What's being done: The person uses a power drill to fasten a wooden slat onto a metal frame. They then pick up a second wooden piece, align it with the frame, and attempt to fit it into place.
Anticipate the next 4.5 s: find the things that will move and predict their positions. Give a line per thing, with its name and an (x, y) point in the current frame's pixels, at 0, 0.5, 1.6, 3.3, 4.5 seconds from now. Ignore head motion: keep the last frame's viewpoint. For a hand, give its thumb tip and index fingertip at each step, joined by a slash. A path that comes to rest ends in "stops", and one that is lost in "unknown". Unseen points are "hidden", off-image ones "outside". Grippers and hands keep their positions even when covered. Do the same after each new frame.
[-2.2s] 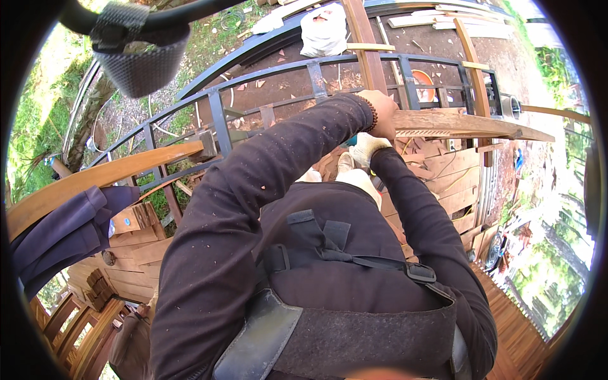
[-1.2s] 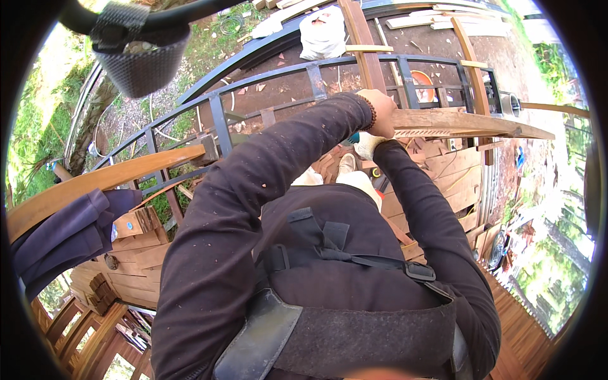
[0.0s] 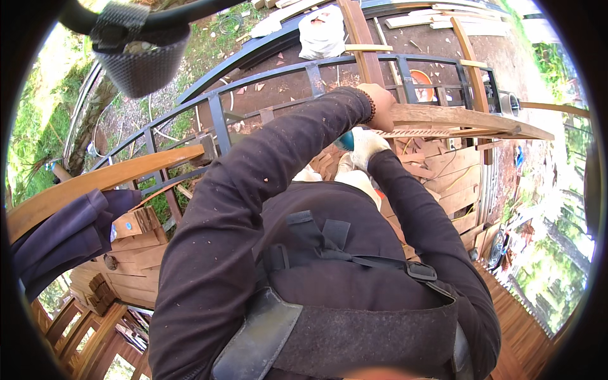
teal power drill: (347, 141) (354, 137) (361, 147) stops
slatted wooden frame with bar clamp: (447, 125) (446, 129) (446, 133) (448, 139) (449, 140)
left hand: (385, 129)/(384, 114) (385, 131)/(384, 114) (388, 137)/(387, 120) (391, 144)/(391, 127) (391, 146)/(392, 129)
right hand: (353, 149)/(354, 138) (360, 141)/(361, 134) (367, 154)/(368, 148) (368, 158)/(367, 147) (358, 161)/(362, 147)

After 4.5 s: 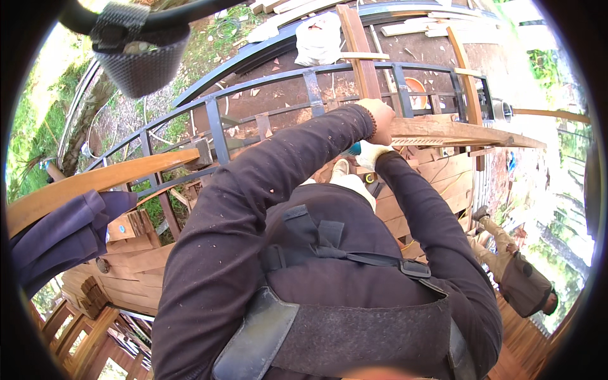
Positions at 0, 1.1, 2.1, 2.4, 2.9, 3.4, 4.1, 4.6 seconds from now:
teal power drill: (355, 148) (362, 153) (352, 163) (361, 150) (354, 157) (357, 159) (356, 153) (358, 153)
right hand: (351, 158)/(356, 145) (364, 159)/(364, 151) (355, 170)/(361, 155) (363, 157)/(363, 151) (358, 164)/(359, 150) (364, 167)/(367, 154) (358, 160)/(360, 148) (357, 160)/(359, 147)

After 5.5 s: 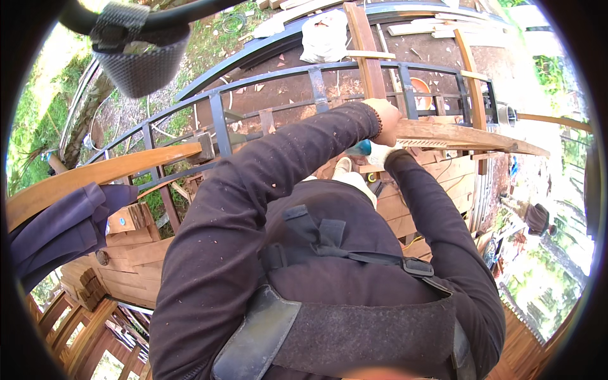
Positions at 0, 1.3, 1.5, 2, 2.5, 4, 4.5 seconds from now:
teal power drill: (361, 148) (360, 149) (350, 159) (352, 158) (359, 154) (379, 184) (372, 176)
left hand: (388, 142)/(389, 125) (387, 140)/(389, 123) (388, 141)/(389, 126) (386, 141)/(389, 126) (387, 140)/(389, 124) (379, 132)/(383, 116) (394, 138)/(371, 120)
right hand: (364, 153)/(363, 146) (359, 157)/(361, 146) (349, 165)/(357, 149) (353, 161)/(356, 149) (363, 161)/(366, 147) (379, 200)/(392, 185) (374, 190)/(386, 176)

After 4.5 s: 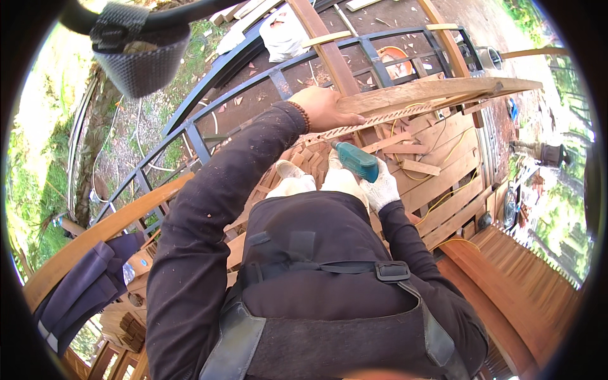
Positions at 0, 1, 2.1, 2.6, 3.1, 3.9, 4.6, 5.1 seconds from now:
teal power drill: (358, 162) (348, 159) (350, 140) (348, 139) (348, 143) (345, 146) (393, 183) (403, 203)
slatted wooden frame with bar clamp: (413, 102) (418, 103) (419, 106) (418, 104) (420, 105) (421, 104) (413, 100) (427, 113)
left hand: (361, 124)/(335, 110) (366, 129)/(336, 115) (381, 129)/(356, 119) (382, 124)/(353, 112) (381, 124)/(352, 107) (379, 126)/(351, 114) (369, 117)/(344, 102) (367, 134)/(336, 116)
right hand: (364, 176)/(373, 158) (357, 173)/(363, 152) (345, 149)/(348, 139) (346, 148)/(345, 127) (347, 152)/(350, 133) (351, 153)/(353, 133) (393, 198)/(402, 187) (404, 214)/(409, 204)

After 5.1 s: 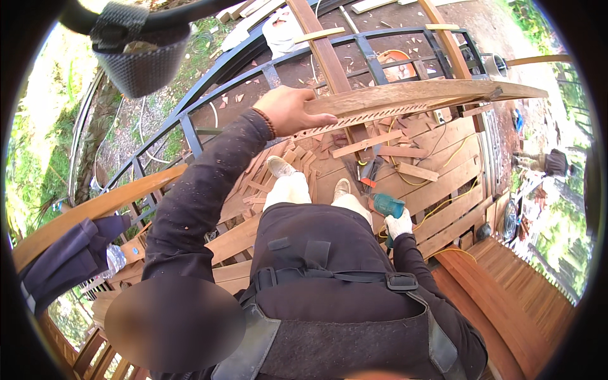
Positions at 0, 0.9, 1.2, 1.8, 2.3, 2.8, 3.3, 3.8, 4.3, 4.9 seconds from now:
teal power drill: (389, 206) (399, 230) (399, 221) (398, 191) hidden hidden hidden hidden hidden hidden
slatted wooden frame with bar clamp: (404, 101) (440, 101) (431, 101) (401, 110) (394, 114) (388, 120) (385, 121) (387, 132) (428, 106) (438, 94)
left hand: (333, 122)/(306, 105) (304, 102)/(276, 90) (304, 91)/(270, 84) (232, 68)/(202, 58) (207, 96)/(181, 93) (199, 97)/(176, 94) (202, 102)/(178, 96) (222, 106)/(197, 96) (250, 43)/(236, 22) (261, 38)/(244, 21)
right hand: (388, 217)/(396, 207) (397, 236)/(403, 232) (396, 226)/(397, 224) (402, 199)/(399, 200) (378, 201)/(377, 201) (367, 139)/(366, 132) (304, 133)/(302, 130) (315, 127)/(312, 118) (347, 120)/(355, 108) (343, 118)/(355, 105)

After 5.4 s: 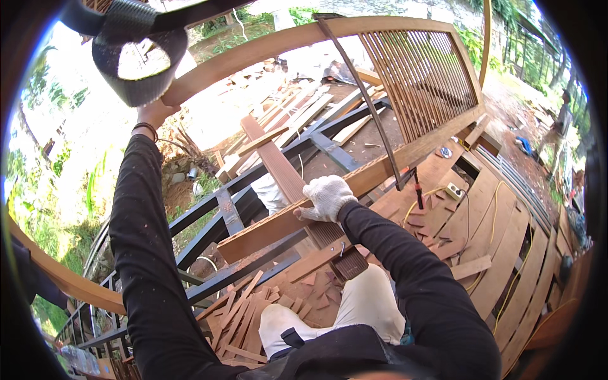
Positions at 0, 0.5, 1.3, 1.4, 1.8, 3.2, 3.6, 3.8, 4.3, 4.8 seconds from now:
teal power drill: (408, 339) (408, 339) (408, 339) (408, 339) (408, 339) (408, 339) (408, 339) (408, 339) (408, 339) (413, 311)
slatted wooden frame with bar clamp: (356, 104) (353, 116) (350, 138) (348, 140) (347, 141) (333, 148) (331, 155) (330, 165) (353, 163) (349, 148)
left hand: (176, 107)/(163, 95) (195, 123)/(182, 108) (219, 155)/(209, 145) (220, 157)/(208, 148) (235, 162)/(214, 148) (235, 240)/(238, 237) (240, 250)/(240, 244) (253, 271)/(253, 267) (261, 263)/(255, 265) (251, 257)/(249, 255)
right hand: (297, 214)/(315, 196) (297, 208)/(314, 197) (299, 202)/(318, 201) (298, 203)/(317, 202) (301, 202)/(320, 199) (304, 192)/(320, 190) (318, 206)/(324, 188) (361, 229)/(367, 213) (395, 304)/(399, 297) (406, 319)/(418, 313)

